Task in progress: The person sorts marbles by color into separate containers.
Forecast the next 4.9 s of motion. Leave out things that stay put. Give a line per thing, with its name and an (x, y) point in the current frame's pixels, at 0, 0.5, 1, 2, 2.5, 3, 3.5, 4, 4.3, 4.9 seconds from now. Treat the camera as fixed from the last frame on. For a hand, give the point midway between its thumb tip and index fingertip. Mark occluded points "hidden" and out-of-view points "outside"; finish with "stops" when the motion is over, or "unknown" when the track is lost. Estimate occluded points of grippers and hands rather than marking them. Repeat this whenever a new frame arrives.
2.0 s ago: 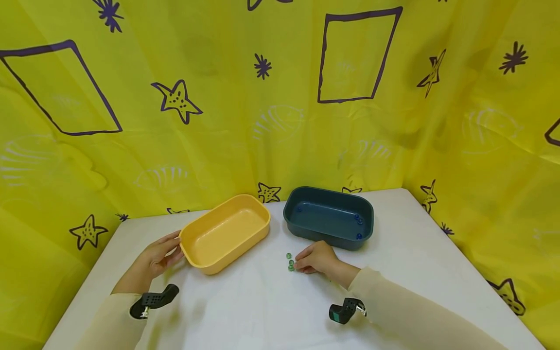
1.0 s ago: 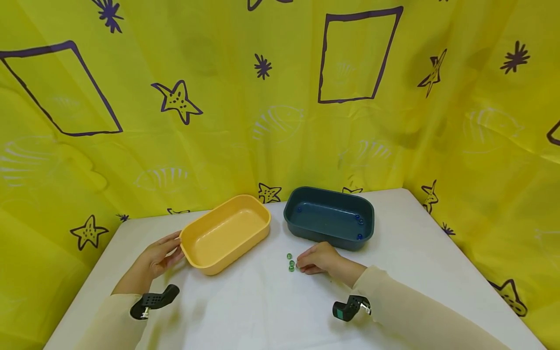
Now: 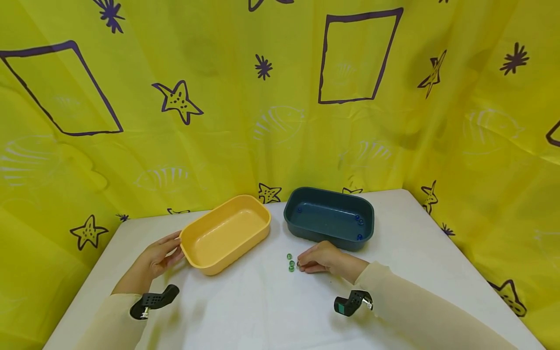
green glass marble: (298, 264) (297, 260) (290, 251) (268, 237) (261, 231) (257, 229) (256, 226) (257, 230) (241, 240) hidden
right hand: (302, 263) (300, 257) (294, 249) (271, 234) (264, 231) (261, 228) (261, 225) (261, 225) (265, 226) (282, 236)

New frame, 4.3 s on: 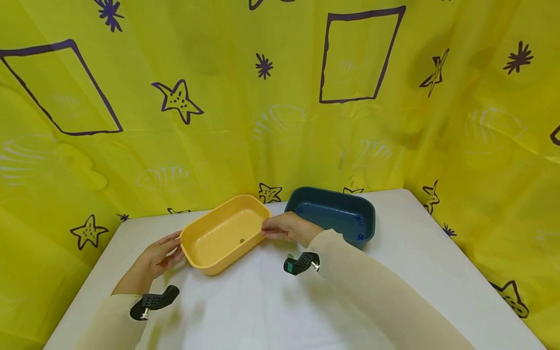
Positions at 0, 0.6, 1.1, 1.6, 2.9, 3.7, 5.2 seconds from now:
right hand: (265, 227) (282, 237) (292, 246) (293, 252) (294, 256) (294, 254) (287, 248)

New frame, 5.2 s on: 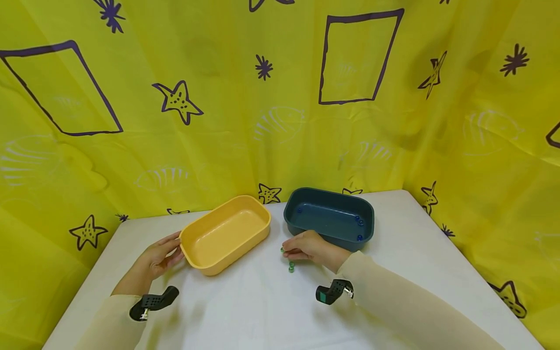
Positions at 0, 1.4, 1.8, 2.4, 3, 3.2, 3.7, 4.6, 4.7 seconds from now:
green glass marble: (283, 250) (269, 240) (260, 238) (255, 231) (251, 230) (250, 230) (246, 237) hidden hidden
right hand: (287, 248) (273, 239) (264, 237) (258, 231) (255, 229) (254, 229) (255, 229) (285, 244) (287, 246)

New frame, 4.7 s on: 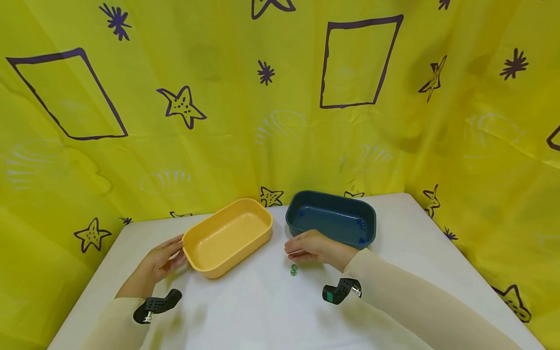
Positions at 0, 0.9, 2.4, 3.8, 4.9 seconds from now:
green glass marble: (294, 267) (294, 267) (294, 266) (294, 266) (287, 257)
right hand: (289, 249) (299, 263) (297, 267) (297, 265) (289, 256)

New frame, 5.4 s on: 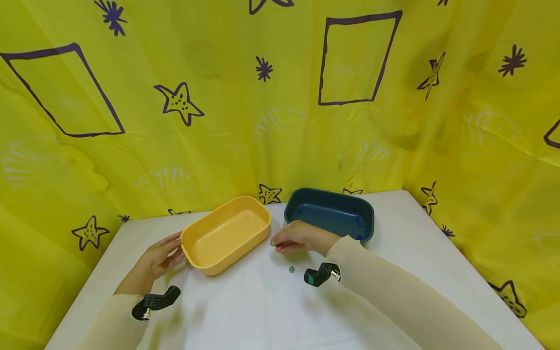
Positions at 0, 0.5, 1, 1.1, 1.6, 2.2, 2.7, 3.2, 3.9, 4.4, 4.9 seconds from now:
green glass marble: (272, 245) (263, 235) (258, 230) (258, 229) (255, 228) (200, 254) stops
right hand: (275, 245) (267, 236) (262, 232) (261, 231) (260, 229) (264, 231) (279, 240) (292, 253) (295, 267) stops

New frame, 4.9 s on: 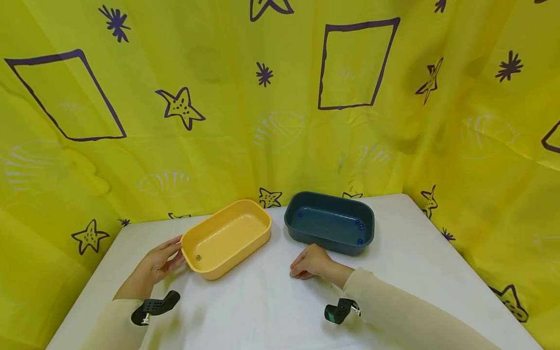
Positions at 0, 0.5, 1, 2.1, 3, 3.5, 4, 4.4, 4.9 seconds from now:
green glass marble: (291, 273) (291, 272) (292, 273) (280, 261) (267, 249) (261, 242) (257, 237) (255, 234) (251, 235)
right hand: (295, 274) (295, 273) (295, 271) (282, 259) (270, 248) (265, 241) (260, 237) stops

